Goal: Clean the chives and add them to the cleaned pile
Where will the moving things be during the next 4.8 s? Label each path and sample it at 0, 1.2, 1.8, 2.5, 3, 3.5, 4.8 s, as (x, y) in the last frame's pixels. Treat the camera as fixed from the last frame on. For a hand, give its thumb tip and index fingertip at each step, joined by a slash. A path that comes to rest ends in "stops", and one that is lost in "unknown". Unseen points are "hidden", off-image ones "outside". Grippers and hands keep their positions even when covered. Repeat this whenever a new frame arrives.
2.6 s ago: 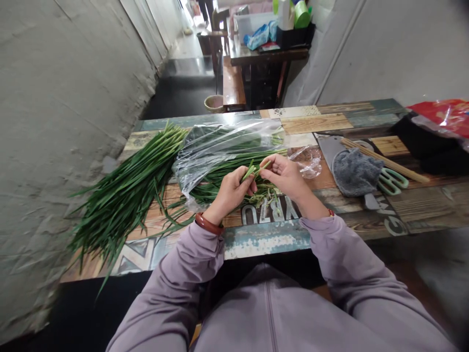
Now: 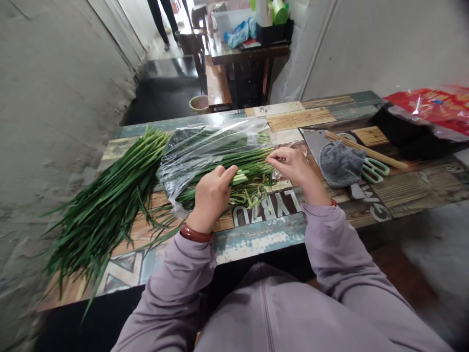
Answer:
bunch of green chives: (234, 177) (237, 181) (236, 181) (238, 185) (242, 180) (253, 166) (246, 143)
left hand: (226, 183)/(237, 172) (240, 182)/(243, 185) (245, 183)/(242, 189) (240, 190)/(244, 190) (239, 184)/(235, 158) (215, 178)/(217, 152) (224, 172)/(223, 162)
right hand: (269, 160)/(267, 164) (250, 168)/(252, 175) (259, 176)/(237, 150) (256, 172)/(233, 160) (229, 185)/(220, 166) (293, 140)/(276, 152) (295, 140)/(290, 145)

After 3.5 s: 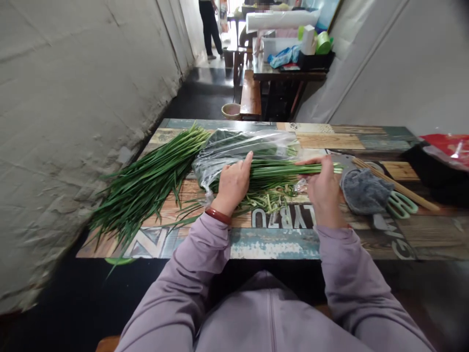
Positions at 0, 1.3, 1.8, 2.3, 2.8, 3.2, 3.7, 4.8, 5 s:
bunch of green chives: (282, 172) (276, 151) (271, 172) (267, 179) (159, 149) (159, 146) (164, 161) hidden hidden
left hand: (244, 175)/(251, 153) (254, 172)/(255, 163) (273, 188)/(275, 166) (268, 185)/(274, 176) (160, 144)/(162, 142) (154, 143)/(155, 141) (165, 168)/(158, 148) (258, 180)/(264, 166) (261, 177)/(264, 162)
right hand: (327, 156)/(307, 164) (325, 157)/(319, 160) (309, 158)/(300, 167) (311, 157)/(304, 169) (311, 157)/(295, 159) (313, 155)/(297, 160) (311, 157)/(297, 160) (312, 154)/(305, 154) (299, 164)/(292, 155)

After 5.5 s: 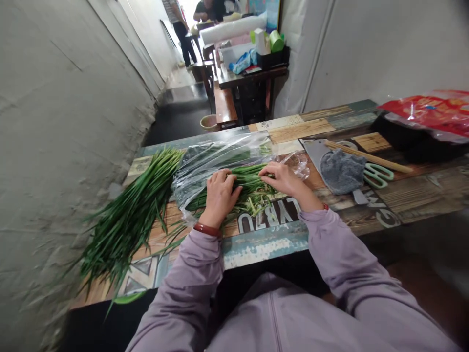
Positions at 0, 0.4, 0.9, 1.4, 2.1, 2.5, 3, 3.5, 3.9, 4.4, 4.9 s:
left hand: (240, 186)/(236, 178) (240, 189)/(244, 182) (238, 187)/(240, 185) (237, 183)/(237, 183) (237, 184)/(235, 171) (246, 195)/(248, 186) (231, 181)/(232, 169) (240, 184)/(245, 182) (238, 187)/(239, 189) (237, 186)/(237, 190) (234, 185)/(233, 189)
right hand: (262, 178)/(258, 179) (264, 169)/(261, 170) (257, 172)/(255, 173) (254, 177)/(253, 178) (259, 169)/(258, 169) (264, 165)/(263, 164) (266, 163)/(264, 162) (255, 174)/(252, 174) (251, 177)/(247, 171) (248, 181)/(246, 164) (250, 179)/(248, 179)

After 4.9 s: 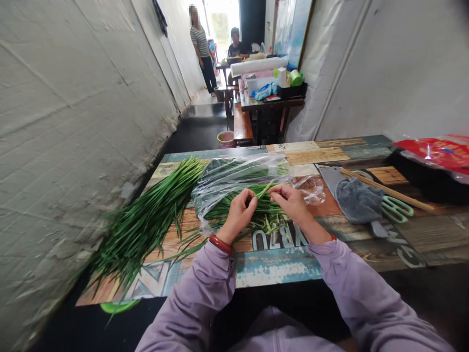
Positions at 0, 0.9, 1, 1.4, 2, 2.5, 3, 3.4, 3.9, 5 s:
right hand: (270, 195)/(267, 195) (266, 197)/(264, 199) (267, 198)/(264, 199) (268, 197)/(264, 199) (279, 191)/(276, 192) (265, 201)/(259, 199) (265, 198)/(263, 200) (268, 192)/(267, 199) (275, 187)/(271, 194) (262, 201)/(263, 200)

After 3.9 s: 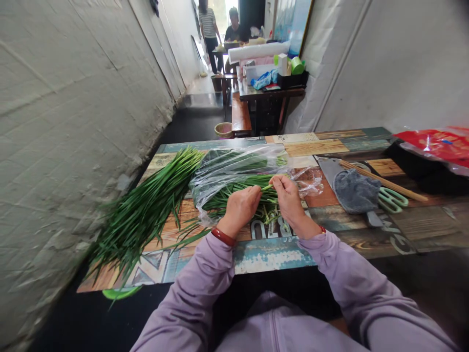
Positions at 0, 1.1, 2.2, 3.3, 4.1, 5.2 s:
small bunch of green chives: (262, 190) (258, 187) (258, 186) (253, 187) (258, 186) (254, 182)
left hand: (261, 194)/(258, 198) (256, 192)/(257, 196) (256, 193)/(257, 184) (250, 191)/(251, 192) (252, 194)/(258, 190) (255, 185)/(255, 182)
right hand: (273, 178)/(270, 185) (260, 191)/(262, 191) (267, 184)/(265, 186) (282, 202)/(280, 201) (286, 195)/(284, 193) (274, 167)/(269, 176)

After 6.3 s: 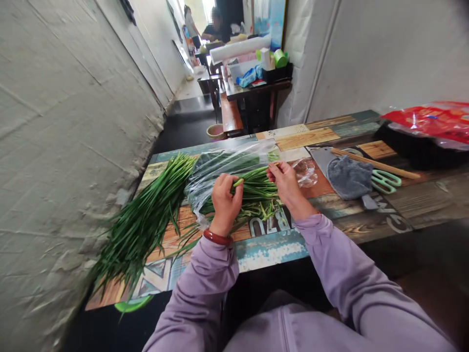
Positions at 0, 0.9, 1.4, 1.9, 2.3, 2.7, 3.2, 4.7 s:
small bunch of green chives: (237, 184) (239, 182) (238, 183) (234, 181) (234, 181) (236, 180) (238, 184) (247, 192)
left hand: (240, 181)/(240, 186) (242, 183)/(243, 189) (241, 183)/(241, 189) (237, 181)/(238, 188) (238, 181)/(238, 188) (238, 181)/(239, 188) (239, 186)/(241, 190) (247, 195)/(250, 189)
right hand: (269, 164)/(271, 168) (259, 173)/(261, 171) (252, 184)/(254, 185) (255, 191)/(258, 194) (249, 202)/(251, 201) (251, 186)/(259, 193) (256, 176)/(257, 175) (251, 188)/(251, 174)

